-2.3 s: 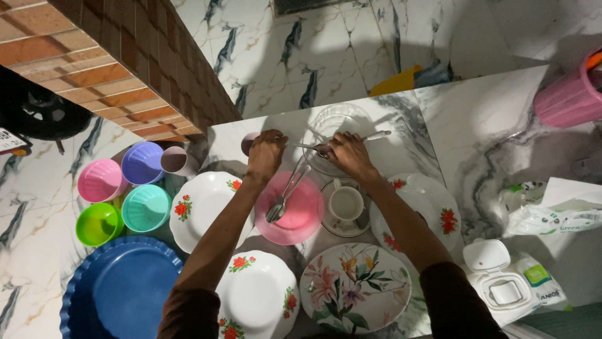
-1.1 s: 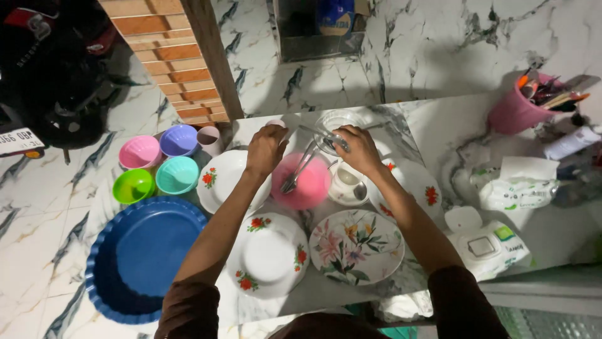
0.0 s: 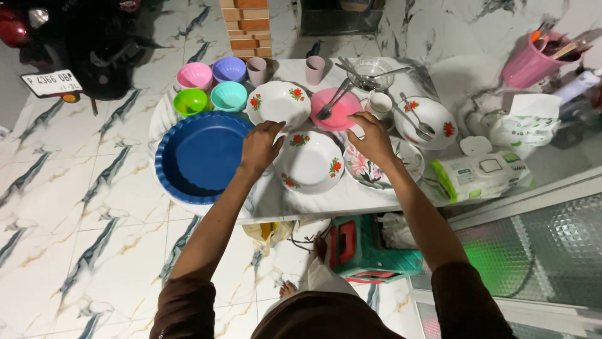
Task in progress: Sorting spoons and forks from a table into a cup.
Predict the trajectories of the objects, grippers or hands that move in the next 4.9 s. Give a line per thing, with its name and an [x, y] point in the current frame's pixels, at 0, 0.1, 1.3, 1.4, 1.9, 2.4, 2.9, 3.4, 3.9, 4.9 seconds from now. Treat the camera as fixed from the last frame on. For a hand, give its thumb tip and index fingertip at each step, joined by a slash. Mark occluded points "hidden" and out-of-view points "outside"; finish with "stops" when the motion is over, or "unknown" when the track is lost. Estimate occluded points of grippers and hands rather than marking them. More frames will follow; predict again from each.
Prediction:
metal fork: [338, 97] [338, 97] [338, 97] [338, 97] [339, 96] [338, 98] [339, 96] [341, 94] [345, 86] [332, 81]
left hand: [282, 139]/[283, 124] [283, 141]/[285, 126] [329, 104]/[327, 95] [332, 103]/[330, 96] [334, 100]/[331, 97] [336, 103]/[329, 102] [332, 99]/[327, 98] [335, 101]/[331, 99] [335, 92]/[334, 89] [309, 84]/[311, 71]
right hand: [347, 131]/[348, 116] [348, 134]/[349, 119] [360, 79]/[360, 71] [355, 82]/[353, 74] [348, 78]/[343, 79] [345, 79]/[343, 80] [348, 79]/[346, 79] [352, 78]/[351, 78] [359, 79]/[357, 76] [351, 83]/[350, 78]

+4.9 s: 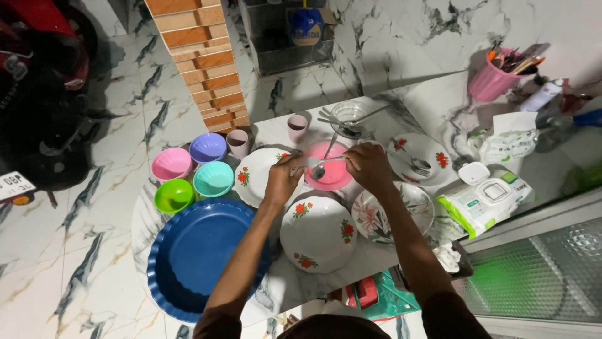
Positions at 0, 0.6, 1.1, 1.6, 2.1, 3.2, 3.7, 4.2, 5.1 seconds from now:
metal fork: [326, 160] [346, 159] [366, 146] [367, 125] [362, 116] [378, 119] stops
left hand: [303, 169]/[303, 155] [327, 166]/[325, 152] [347, 152]/[346, 139] [349, 130]/[347, 121] [343, 121]/[343, 116] [350, 119]/[348, 109] [348, 112]/[345, 98] [329, 122]/[325, 107] [311, 199]/[307, 181]
right hand: [347, 160]/[346, 156] [368, 162]/[368, 157] [385, 151]/[385, 144] [383, 127]/[383, 123] [376, 115]/[375, 113] [382, 118]/[379, 110] [384, 110]/[382, 100] [368, 118]/[366, 103] [363, 188]/[362, 171]

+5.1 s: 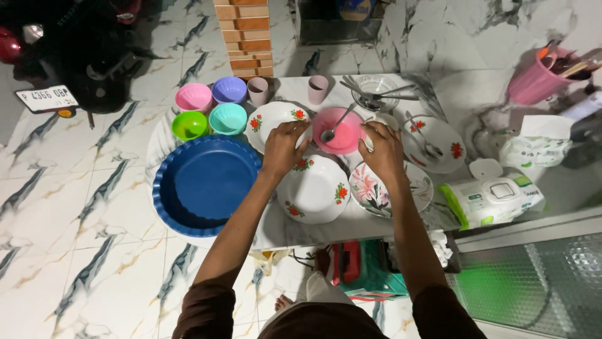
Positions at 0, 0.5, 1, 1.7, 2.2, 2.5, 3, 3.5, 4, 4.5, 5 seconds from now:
metal tablespoon: [339, 122] [339, 122] [347, 121] [343, 130] [342, 129] [341, 125] [343, 118] [360, 119] [382, 123] [392, 113] [391, 108]
left hand: [309, 140]/[309, 123] [322, 133]/[322, 117] [341, 130]/[339, 129] [343, 129]/[342, 127] [342, 126]/[339, 125] [342, 121]/[339, 119] [330, 121]/[328, 111] [343, 123]/[347, 104] [363, 124]/[370, 106] [375, 114]/[379, 99] [374, 109]/[375, 96]
right hand: [359, 142]/[362, 125] [365, 128]/[366, 115] [364, 116]/[362, 105] [359, 112]/[356, 113] [359, 112]/[356, 113] [362, 109]/[358, 111] [362, 109]/[360, 109] [377, 116]/[378, 115] [403, 128]/[401, 120] [410, 112]/[412, 111] [410, 104]/[411, 103]

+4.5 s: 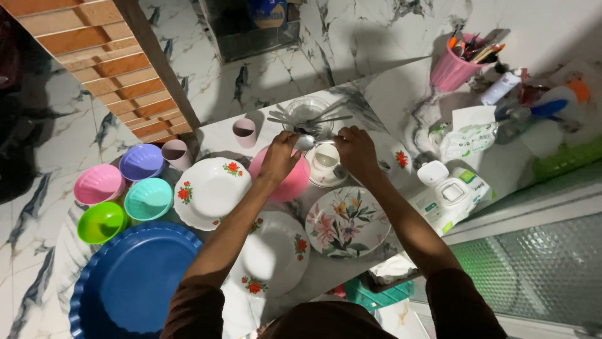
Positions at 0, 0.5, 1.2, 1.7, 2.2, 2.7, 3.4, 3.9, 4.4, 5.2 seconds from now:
metal tablespoon: [319, 142] [319, 129] [315, 113] [314, 112] [313, 112] hidden hidden hidden hidden hidden
left hand: [300, 152]/[299, 135] [301, 139]/[298, 125] [297, 120]/[295, 110] [299, 118]/[296, 110] [296, 122]/[293, 111] [291, 120]/[286, 104] [266, 147]/[259, 129] [238, 183]/[230, 164] [216, 206]/[210, 188] [295, 189]/[293, 173]
right hand: [336, 145]/[337, 143] [335, 128]/[336, 127] [327, 114]/[326, 111] [325, 117]/[323, 113] [321, 116]/[320, 107] [321, 114]/[320, 101] [309, 141]/[309, 125] [285, 176]/[285, 159] [273, 196]/[271, 180] [345, 192]/[348, 176]

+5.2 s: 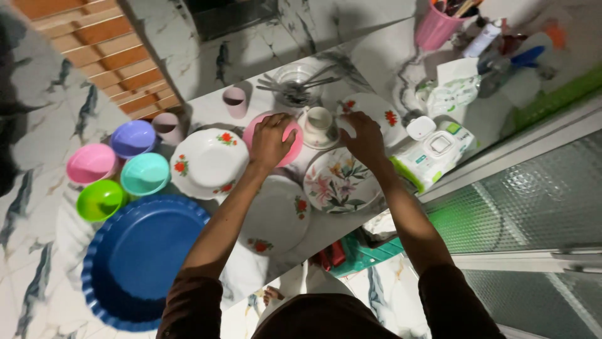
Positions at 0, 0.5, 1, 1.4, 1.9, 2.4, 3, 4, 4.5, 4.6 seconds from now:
metal spoon with shiny handle: [355, 116] [355, 116] [355, 116] [348, 105] [346, 107] [351, 105] [348, 98] [301, 112] [281, 117] [281, 114]
left hand: [294, 133]/[291, 117] [336, 104]/[339, 91] [345, 94]/[347, 86] [342, 91]/[344, 87] [342, 98]/[340, 97] [343, 92]/[344, 92] [337, 91]/[341, 90] [284, 115]/[286, 110] [263, 123]/[262, 116] [264, 120]/[262, 112]
right hand: [340, 130]/[342, 115] [377, 113]/[380, 101] [372, 105]/[375, 94] [360, 108]/[360, 102] [354, 107]/[355, 104] [359, 103]/[358, 101] [362, 97]/[363, 97] [317, 112]/[317, 107] [297, 117]/[297, 111] [300, 114]/[301, 109]

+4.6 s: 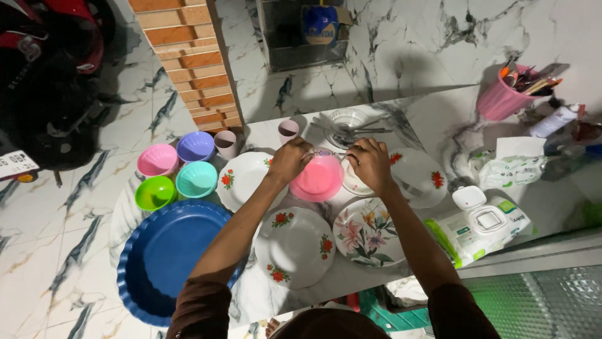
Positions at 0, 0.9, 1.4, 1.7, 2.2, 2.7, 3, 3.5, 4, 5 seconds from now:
metal spoon with shiny handle: [329, 153] [343, 129] [328, 127] stops
left hand: [312, 156]/[312, 149] [331, 122]/[330, 117] [320, 111]/[320, 110] [320, 111]/[319, 108] [317, 116]/[318, 111] [319, 115]/[321, 106] [322, 112]/[324, 102] [316, 115]/[316, 102] [321, 133]/[322, 121] [412, 165]/[418, 156]
right hand: [347, 158]/[349, 154] [359, 128]/[360, 123] [345, 121]/[346, 118] [343, 121]/[344, 119] [344, 125]/[344, 121] [350, 119]/[350, 113] [355, 117]/[355, 108] [356, 121]/[356, 109] [372, 142]/[377, 130] [450, 181]/[456, 172]

